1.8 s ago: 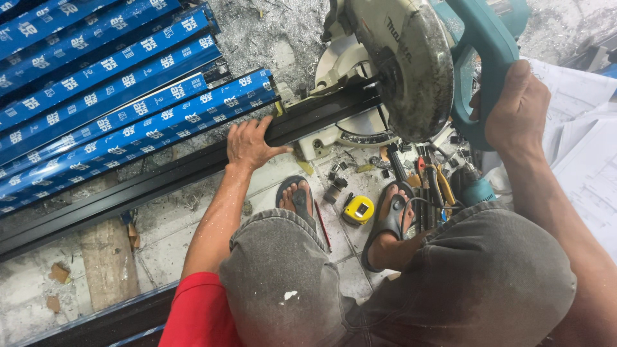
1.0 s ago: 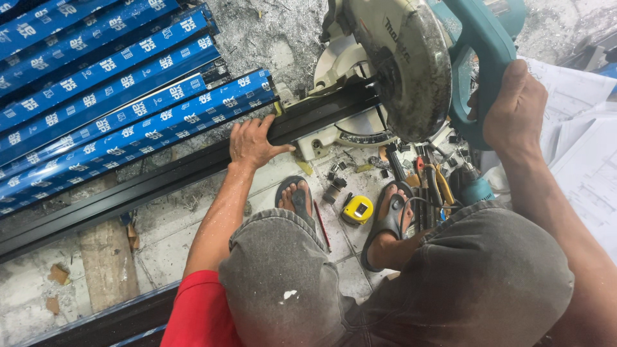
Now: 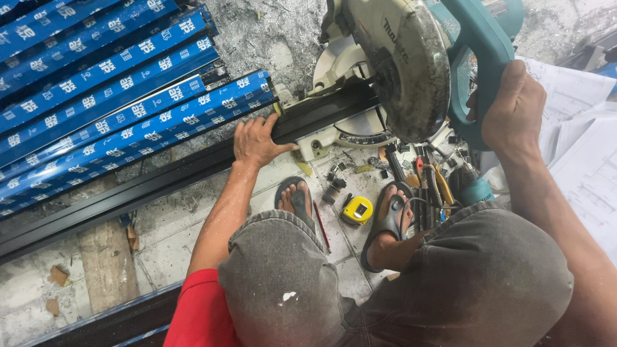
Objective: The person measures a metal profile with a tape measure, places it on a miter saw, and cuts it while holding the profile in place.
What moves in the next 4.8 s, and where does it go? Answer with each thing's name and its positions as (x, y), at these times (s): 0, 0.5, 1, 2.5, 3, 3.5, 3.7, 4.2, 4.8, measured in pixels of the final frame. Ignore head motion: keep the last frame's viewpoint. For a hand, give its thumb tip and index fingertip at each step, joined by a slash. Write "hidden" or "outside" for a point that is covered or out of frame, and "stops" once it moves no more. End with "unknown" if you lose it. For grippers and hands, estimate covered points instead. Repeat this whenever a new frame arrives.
long black metal profile: (188, 172) (189, 170) (189, 171) (183, 181) (181, 185) (189, 172) (194, 167) (203, 156) (208, 152)
Makita miter saw with teal handle: (421, 68) (421, 69) (421, 70) (438, 39) (435, 31) (432, 23) stops
short black profile offcut: (331, 196) (331, 196) (331, 196) (331, 196) (331, 196) (331, 196) (331, 192) (364, 156) (340, 120)
left hand: (297, 148)/(275, 115) (300, 146)/(277, 113) (304, 145)/(281, 113) (283, 162)/(261, 132) (260, 174)/(236, 144) (317, 143)/(299, 114) (317, 143)/(302, 113) (336, 142)/(323, 103) (347, 130)/(330, 90)
right hand: (520, 64)/(484, 99) (520, 66)/(488, 102) (519, 69)/(507, 103) (545, 10)/(517, 28) unknown

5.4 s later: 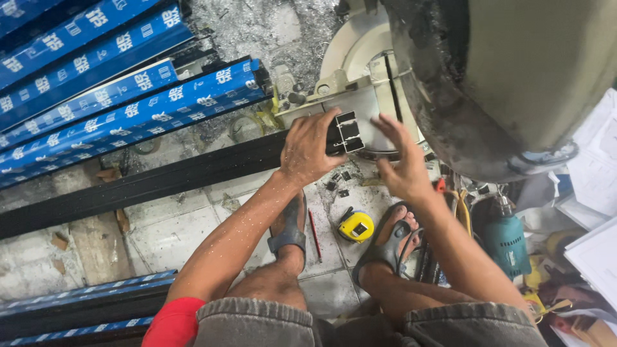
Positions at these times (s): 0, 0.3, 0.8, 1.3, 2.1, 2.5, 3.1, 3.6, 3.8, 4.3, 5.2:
long black metal profile: (181, 177) (187, 172) (190, 171) (187, 174) (173, 182) (159, 194) (166, 186) (167, 174) stops
Makita miter saw with teal handle: (506, 77) (506, 77) (506, 77) (506, 77) (506, 77) (506, 77) (490, 35) (483, 79) (474, 97) (463, 103) (465, 105)
short black profile offcut: (349, 132) (349, 134) (347, 133) (347, 133) (368, 142) (337, 200) stops
left hand: (348, 154)/(339, 106) (353, 152)/(343, 107) (349, 151)/(343, 108) (353, 150)/(342, 108) (336, 161)/(322, 113) (264, 179)/(240, 145) (299, 167)/(271, 117) (302, 159)/(269, 111) (303, 158)/(271, 113) (306, 156)/(273, 113) (308, 155)/(273, 114)
right hand: (381, 161)/(380, 112) (371, 178)/(381, 133) (373, 175)/(383, 131) (375, 176)/(385, 131) (372, 167)/(371, 115) (385, 229)/(384, 186) outside outside (576, 228)/outside (547, 226)/outside (540, 217)/outside

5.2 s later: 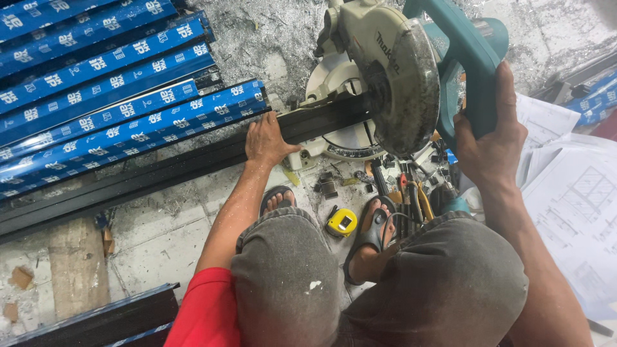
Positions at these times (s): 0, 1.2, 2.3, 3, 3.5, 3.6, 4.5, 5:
right hand: (463, 117)/(507, 64) (464, 119)/(506, 66) (464, 120)/(506, 70) (459, 125)/(501, 76) (458, 127)/(499, 80) (457, 127)/(499, 81) (458, 129)/(500, 85) (456, 131)/(497, 86)

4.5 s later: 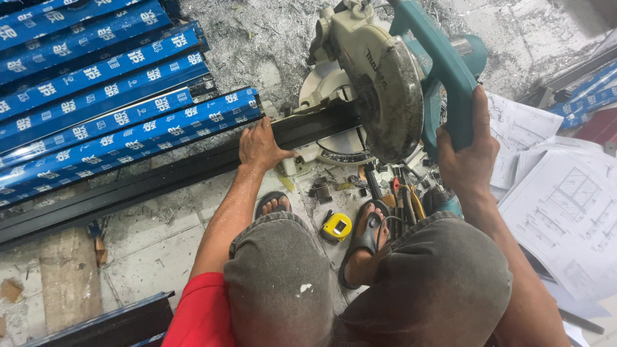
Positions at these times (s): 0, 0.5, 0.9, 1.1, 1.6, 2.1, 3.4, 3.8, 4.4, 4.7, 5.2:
long black metal profile: (181, 173) (180, 174) (179, 173) (179, 173) (180, 172) (181, 173) (157, 203) (161, 198) (180, 181) (187, 175) (193, 169)
Makita miter saw with teal handle: (397, 90) (397, 90) (397, 90) (397, 90) (397, 89) (397, 90) (405, 82) (408, 63) stops
short black profile offcut: (322, 194) (322, 194) (322, 194) (322, 194) (322, 194) (322, 194) (322, 194) (322, 194) (327, 185) (350, 152) (326, 139)
left hand: (296, 153)/(270, 122) (297, 153)/(270, 122) (297, 153)/(270, 122) (297, 153)/(270, 122) (297, 154)/(270, 122) (296, 153)/(270, 122) (254, 188)/(228, 160) (299, 177)/(278, 142) (309, 165)/(293, 133) (323, 171)/(310, 128) (328, 155)/(318, 118)
right hand: (444, 133)/(481, 90) (443, 135)/(478, 91) (445, 133)/(482, 91) (443, 133)/(480, 92) (442, 134)/(478, 92) (442, 136)/(479, 94) (478, 61)/(511, 40) unknown

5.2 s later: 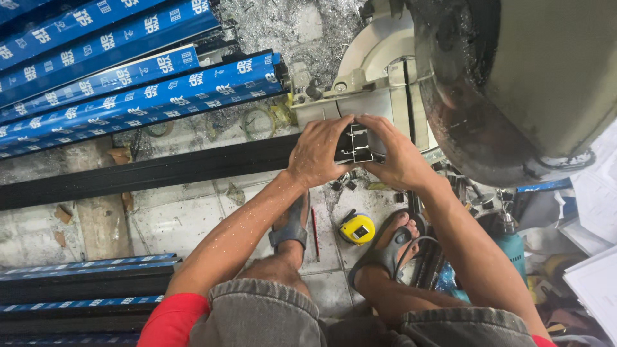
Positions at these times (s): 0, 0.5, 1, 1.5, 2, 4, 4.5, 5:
long black metal profile: (183, 168) (184, 169) (194, 167) (194, 169) (183, 181) (129, 193) (123, 189) (123, 189)
short black profile offcut: (360, 143) (359, 143) (358, 143) (356, 143) (355, 143) (338, 139) stops
teal electric drill: (508, 249) (508, 249) (508, 249) (508, 249) (516, 265) hidden (355, 197) (349, 190)
left hand: (359, 162)/(353, 114) (354, 161)/(350, 115) (358, 162)/(354, 120) (359, 164)/(354, 122) (358, 164)/(355, 125) (340, 164)/(330, 125) (339, 166)/(329, 130) (340, 166)/(330, 131)
right hand: (366, 167)/(357, 120) (363, 165)/(354, 119) (374, 187)/(392, 142) (369, 191)/(395, 150) (499, 255)/(536, 250) unknown

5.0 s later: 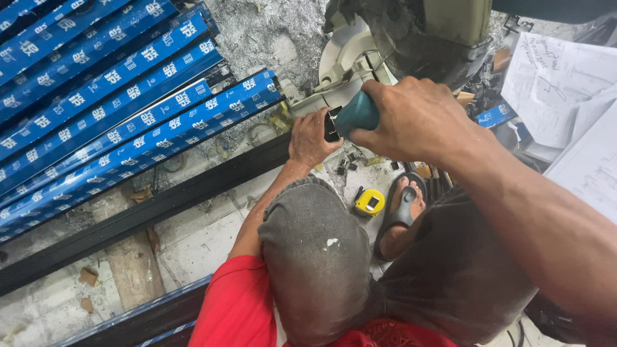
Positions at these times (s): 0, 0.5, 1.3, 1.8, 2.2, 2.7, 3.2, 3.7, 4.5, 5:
teal electric drill: (366, 114) (358, 118) (361, 119) (361, 119) (361, 119) (362, 119) (366, 119) (376, 118) (370, 118) (383, 104)
left hand: (343, 139)/(329, 110) (340, 143)/(328, 109) (343, 139)/(329, 108) (345, 139)/(329, 108) (344, 139)/(329, 108) (342, 139)/(329, 108) (340, 137)/(331, 107) (328, 133)/(330, 105) stops
right hand: (353, 134)/(373, 106) (346, 145)/(365, 109) (343, 143)/(368, 114) (346, 144)/(367, 114) (349, 145)/(368, 115) (352, 145)/(367, 113) (357, 144)/(367, 113) (368, 138)/(375, 116) (364, 137)/(366, 110) (372, 132)/(382, 99)

